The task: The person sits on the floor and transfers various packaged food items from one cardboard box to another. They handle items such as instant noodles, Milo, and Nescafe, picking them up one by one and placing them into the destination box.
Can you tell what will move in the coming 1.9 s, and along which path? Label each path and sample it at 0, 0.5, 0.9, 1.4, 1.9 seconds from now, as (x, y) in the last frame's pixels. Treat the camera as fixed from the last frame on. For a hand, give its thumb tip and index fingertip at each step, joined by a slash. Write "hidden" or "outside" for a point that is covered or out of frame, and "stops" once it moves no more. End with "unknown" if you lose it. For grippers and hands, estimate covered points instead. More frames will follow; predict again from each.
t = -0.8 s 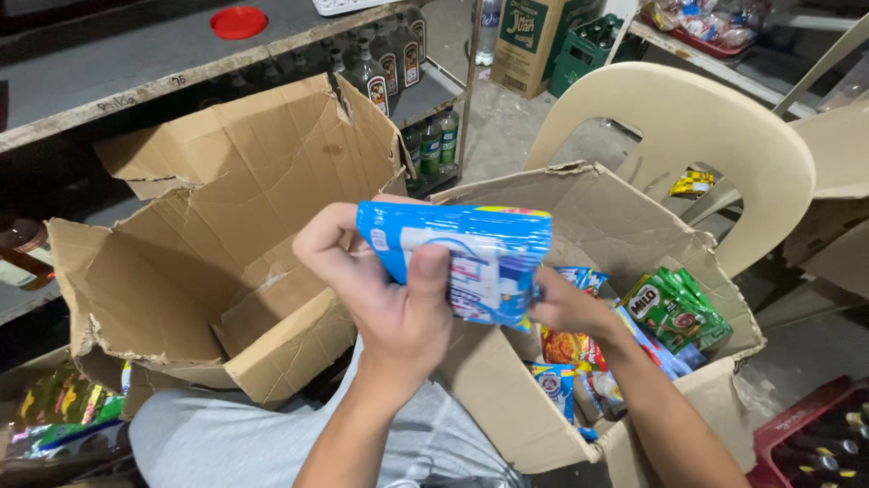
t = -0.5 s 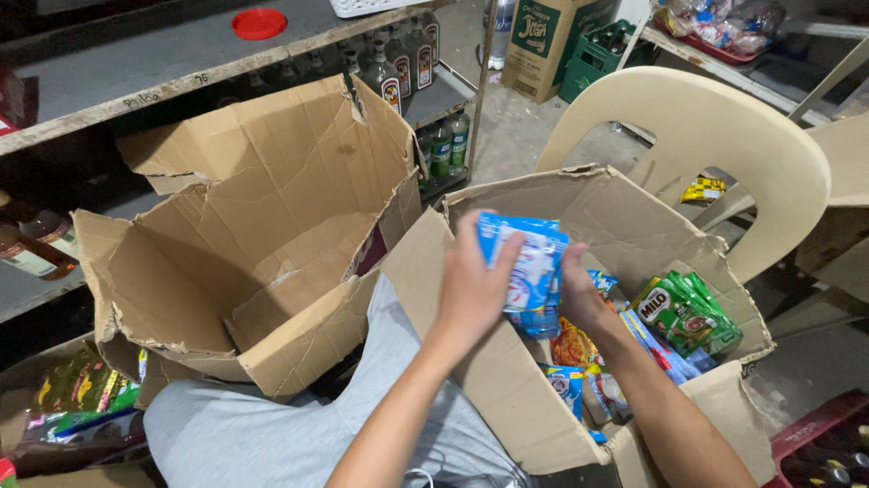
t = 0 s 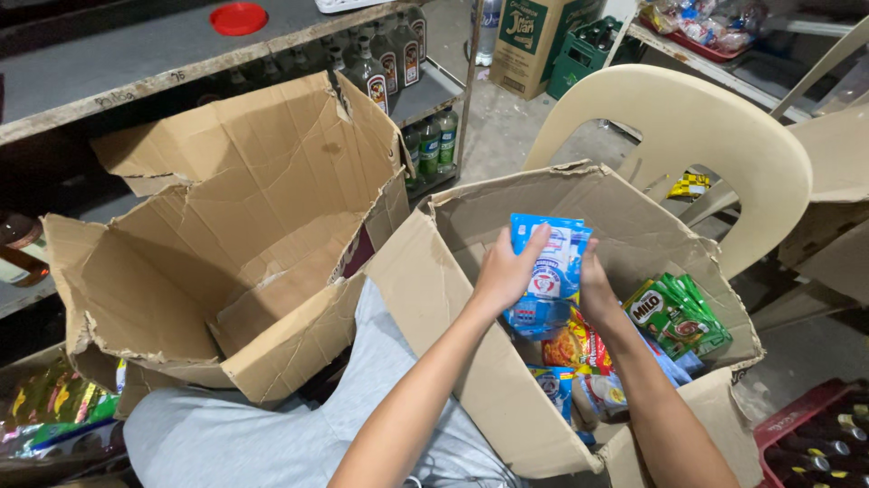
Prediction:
bunch of blue Bear Brand milk sachets: (546, 271) (542, 201) (520, 235) (529, 260) (533, 217)
left hand: (545, 226)/(527, 237) (528, 158)/(518, 165) (493, 188)/(504, 196) (519, 226)/(513, 237) (498, 177)/(507, 161)
right hand: (596, 235)/(552, 231) (536, 279)/(524, 254) (578, 225)/(540, 228) (577, 236)/(522, 240) (552, 261)/(542, 236)

